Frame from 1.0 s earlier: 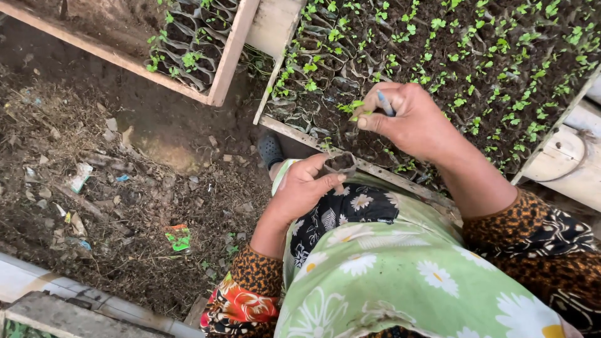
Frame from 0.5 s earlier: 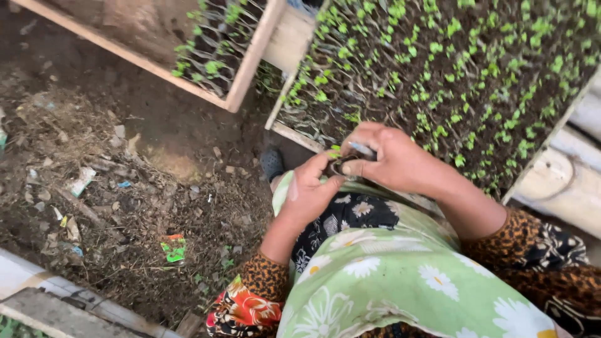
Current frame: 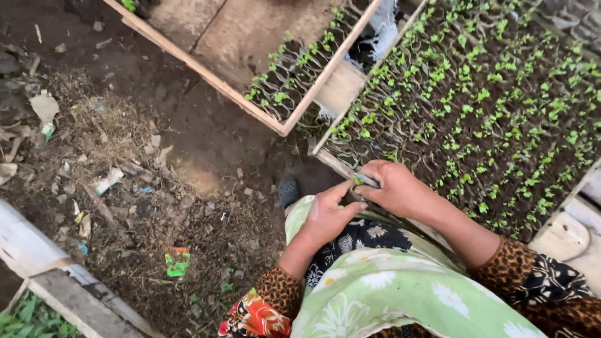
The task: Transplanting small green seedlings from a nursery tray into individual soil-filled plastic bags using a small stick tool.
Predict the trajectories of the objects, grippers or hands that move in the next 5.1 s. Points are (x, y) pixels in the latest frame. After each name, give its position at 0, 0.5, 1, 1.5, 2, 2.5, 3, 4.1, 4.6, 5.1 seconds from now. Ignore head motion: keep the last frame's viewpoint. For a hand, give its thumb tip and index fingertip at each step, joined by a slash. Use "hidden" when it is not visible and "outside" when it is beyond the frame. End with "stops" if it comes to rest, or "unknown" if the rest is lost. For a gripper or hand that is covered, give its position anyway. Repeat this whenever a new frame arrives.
small blue stick tool: (365, 179) (317, 107) (306, 40) (303, 39) (451, 127) (400, 159) (407, 164) (404, 138) (374, 136) (347, 141)
soil-filled plastic bag: (354, 193) (307, 122) (291, 42) (297, 48) (299, 38) (299, 38) (299, 38) hidden hidden hidden
small green seedling: (357, 181) (298, 104) (292, 26) (297, 32) (297, 25) (297, 25) (297, 25) hidden hidden hidden
small green seedling: hidden hidden hidden hidden hidden (384, 155) (389, 155) (321, 143) (310, 144) (301, 145)
left hand: (364, 204)/(354, 180) (308, 130)/(309, 110) (267, 10)/(279, 17) (284, 30)/(293, 42) (290, 13)/(296, 8) (332, 136)/(347, 132) (394, 167)/(392, 143) (322, 145)/(321, 143) (309, 147)/(308, 143) (305, 148)/(304, 145)
right hand: (357, 188)/(362, 179) (314, 127)/(313, 111) (312, 53)/(316, 45) (318, 52)/(318, 50) (431, 124)/(425, 124) (389, 163)/(394, 157) (396, 162)/(395, 155) (390, 139)/(387, 135) (360, 137)/(357, 137) (335, 143)/(332, 144)

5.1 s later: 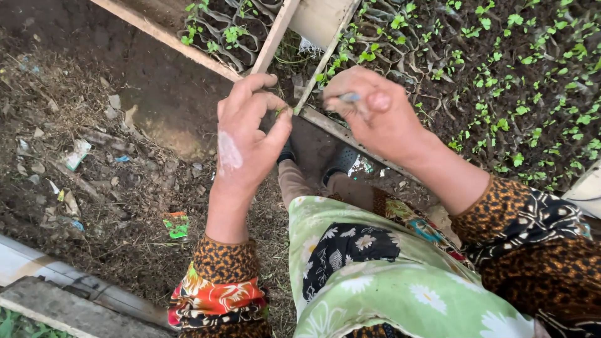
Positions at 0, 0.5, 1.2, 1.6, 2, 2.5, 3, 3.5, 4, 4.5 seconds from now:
small blue stick tool: (346, 98) (386, 78) (360, 91) (377, 91) (422, 64) (443, 108) (443, 109) (455, 104) (457, 116) (486, 116)
small green seedling: (280, 111) (304, 98) (317, 93) stops
small tangle of green seedlings: hidden hidden hidden hidden hidden (417, 111) (417, 111) (427, 115) (426, 116) (437, 112)
left hand: (286, 115)/(284, 111) (309, 100)/(302, 100) (313, 99)/(310, 96) (316, 98)/(310, 92) (318, 108)/(314, 82) (330, 127)/(334, 123) (389, 129)/(396, 110) (407, 124)/(411, 116) (397, 123)/(401, 117) (401, 114)/(417, 105)
right hand: (329, 102)/(324, 104) (359, 79)/(359, 78) (343, 89)/(339, 91) (356, 93)/(349, 95) (392, 70)/(386, 71) (433, 124)/(432, 115) (422, 130)/(421, 122) (424, 122)/(424, 115) (440, 117)/(430, 109) (452, 117)/(451, 116)

